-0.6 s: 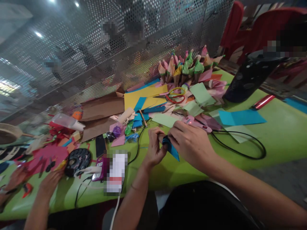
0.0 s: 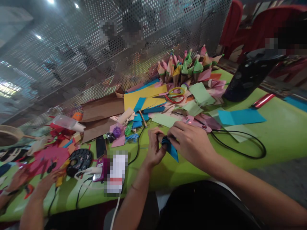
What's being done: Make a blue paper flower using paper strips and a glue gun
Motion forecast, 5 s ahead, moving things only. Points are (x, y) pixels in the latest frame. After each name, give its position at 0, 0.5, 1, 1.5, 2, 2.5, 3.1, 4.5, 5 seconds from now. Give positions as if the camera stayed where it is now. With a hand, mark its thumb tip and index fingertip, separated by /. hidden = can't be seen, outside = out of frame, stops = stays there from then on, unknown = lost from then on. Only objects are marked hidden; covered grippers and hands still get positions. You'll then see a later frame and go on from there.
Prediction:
blue paper flower: (169, 146) (170, 146) (170, 147) (171, 148) (171, 149) (169, 145) (161, 138) (162, 130) (162, 130)
left hand: (166, 145)/(164, 136) (167, 145)/(164, 136) (167, 145)/(164, 136) (168, 145)/(165, 134) (168, 144)/(166, 133) (164, 142)/(163, 131) (154, 135)/(158, 131) (162, 135)/(160, 128) (163, 135)/(157, 128)
right hand: (170, 133)/(171, 138) (170, 132)/(171, 137) (170, 132)/(168, 137) (169, 132)/(165, 136) (168, 134)/(162, 137) (168, 132)/(160, 133) (169, 130)/(162, 130) (167, 131)/(164, 134) (167, 131)/(166, 134)

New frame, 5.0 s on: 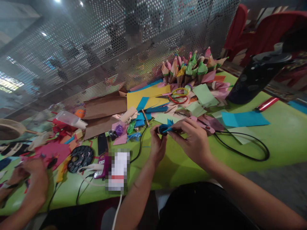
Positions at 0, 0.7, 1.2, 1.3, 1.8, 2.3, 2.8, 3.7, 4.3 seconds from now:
left hand: (166, 134)/(160, 127) (164, 133)/(161, 126) (165, 134)/(162, 127) (164, 134)/(162, 125) (163, 135)/(165, 127) (160, 130)/(165, 127) (162, 132)/(165, 127) (162, 133)/(166, 129) unknown
right hand: (171, 130)/(170, 133) (170, 130)/(170, 133) (170, 134)/(166, 136) (171, 134)/(165, 135) (172, 135)/(165, 135) (172, 134)/(170, 137) (174, 133)/(173, 136) (171, 140)/(164, 140) (172, 137)/(167, 139)

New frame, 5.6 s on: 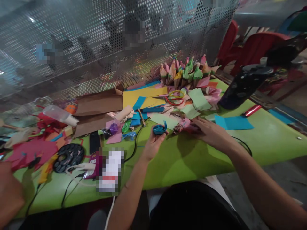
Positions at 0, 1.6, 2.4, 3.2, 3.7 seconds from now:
right hand: (193, 132)/(189, 125) (188, 136)/(193, 137) (186, 140)/(189, 138) (184, 135)/(196, 139) (185, 136)/(197, 139)

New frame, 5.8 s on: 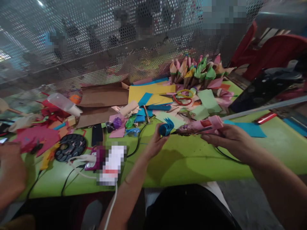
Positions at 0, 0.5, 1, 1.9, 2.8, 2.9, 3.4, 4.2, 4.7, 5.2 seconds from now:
blue paper flower: (166, 128) (165, 128) (171, 131) (173, 132) (173, 131) (174, 131) (174, 131) (174, 132) (175, 128) (172, 132)
pink hot glue gun: (201, 127) (199, 132) (195, 135) stops
left hand: (169, 135)/(167, 127) (168, 134)/(166, 126) (173, 138)/(172, 131) (177, 138)/(175, 135) (175, 136)/(172, 134) (175, 136)/(172, 134) (173, 136)/(172, 132) (171, 137)/(171, 131) (169, 133)/(168, 123) (163, 135)/(165, 125)
right hand: (199, 135)/(210, 142) (198, 137)/(204, 142) (193, 136)/(182, 124) (180, 130)/(178, 132) (176, 134)/(174, 138) (176, 134)/(175, 139) (175, 132)/(179, 142) (172, 135)/(171, 134) (184, 137)/(178, 124) (186, 132)/(175, 128)

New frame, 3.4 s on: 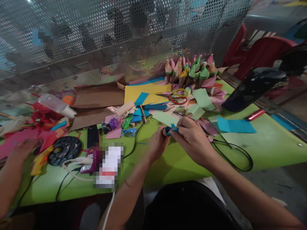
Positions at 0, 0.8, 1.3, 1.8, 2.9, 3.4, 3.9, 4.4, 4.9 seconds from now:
left hand: (170, 135)/(168, 131) (168, 136)/(167, 130) (166, 132)/(164, 123) (160, 134)/(161, 124) (168, 133)/(167, 127) (169, 132)/(168, 128) (169, 132)/(168, 128) (169, 134)/(169, 130) (170, 138)/(168, 129)
right hand: (171, 130)/(175, 141) (169, 134)/(168, 133) (180, 135)/(174, 123) (181, 130)/(171, 127) (174, 126)/(177, 133) (172, 130)/(172, 131) (172, 131)/(171, 132) (171, 133)/(170, 132) (172, 134)/(169, 134)

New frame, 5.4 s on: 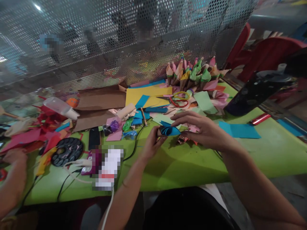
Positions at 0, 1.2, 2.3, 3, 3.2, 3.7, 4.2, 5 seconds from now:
blue paper flower: (169, 130) (167, 137) (162, 135) (161, 136) (163, 138) (167, 143) stops
pink hot glue gun: (190, 135) (190, 135) (193, 137) (201, 135) (206, 134) (189, 140) (185, 144) (186, 146)
left hand: (167, 136)/(164, 130) (165, 136)/(162, 132) (157, 136)/(154, 130) (160, 138)/(157, 132) (160, 139)/(158, 133) (161, 144)/(161, 136) (161, 146)/(163, 137) (159, 146)/(162, 137)
right hand: (181, 130)/(171, 127) (175, 128)/(171, 129) (206, 143)/(205, 140) (210, 144)/(209, 142) (206, 146)/(200, 139) (187, 146)/(191, 145) (184, 146)/(191, 148) (186, 148)/(193, 149)

